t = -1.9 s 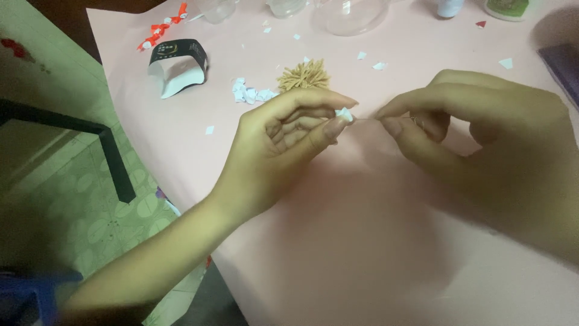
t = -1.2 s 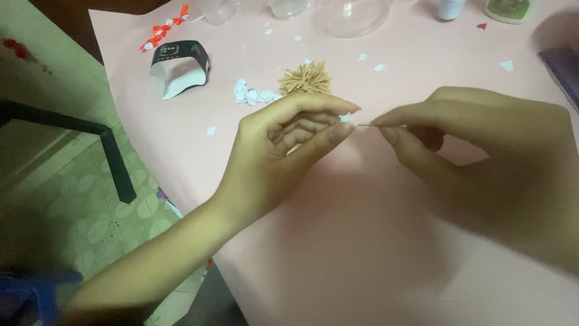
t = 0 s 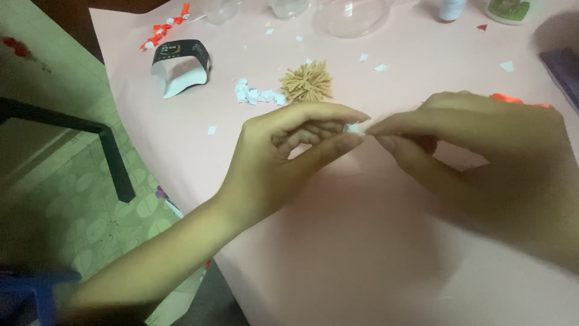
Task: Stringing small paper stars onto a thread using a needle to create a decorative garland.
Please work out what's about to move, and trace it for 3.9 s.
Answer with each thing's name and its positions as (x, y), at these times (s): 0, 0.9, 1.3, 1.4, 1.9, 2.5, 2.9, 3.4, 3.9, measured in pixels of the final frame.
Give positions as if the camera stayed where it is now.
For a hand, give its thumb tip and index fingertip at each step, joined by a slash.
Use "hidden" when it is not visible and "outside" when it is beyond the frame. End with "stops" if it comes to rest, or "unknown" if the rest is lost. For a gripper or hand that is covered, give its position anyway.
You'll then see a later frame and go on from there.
small white paper star: (355, 129) (348, 126) (350, 130) (351, 131) (355, 139) (360, 143) (347, 122) (339, 118) (330, 127)
sewing needle with white thread: (365, 133) (361, 130) (360, 134) (360, 135) (365, 142) (347, 146) (359, 129) (357, 124) (351, 135)
left hand: (354, 143)/(360, 120) (352, 144)/(356, 113) (354, 148)/(358, 115) (355, 148)/(359, 117) (361, 155)/(366, 126) (366, 158)/(373, 134) (351, 139)/(354, 109) (346, 134)/(347, 105) (337, 147)/(342, 112)
right hand: (394, 128)/(374, 137) (398, 130)/(372, 138) (399, 135)/(374, 146) (397, 134)/(374, 145) (397, 139)/(378, 151) (396, 148)/(379, 156) (389, 135)/(378, 143) (399, 132)/(386, 145) (371, 146)/(363, 146)

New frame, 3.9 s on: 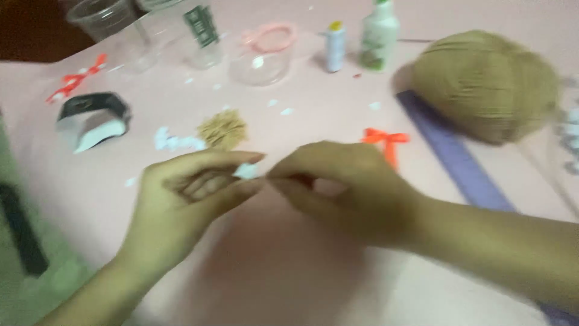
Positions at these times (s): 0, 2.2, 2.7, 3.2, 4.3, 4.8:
small white paper star: (247, 171) outside hidden hidden (367, 182) (367, 182)
sewing needle with white thread: (262, 177) hidden (323, 24) (230, 21) hidden outside
left hand: (255, 188)/(257, 157) outside (333, 57)/(373, 34) outside outside (339, 11)/(358, 22)

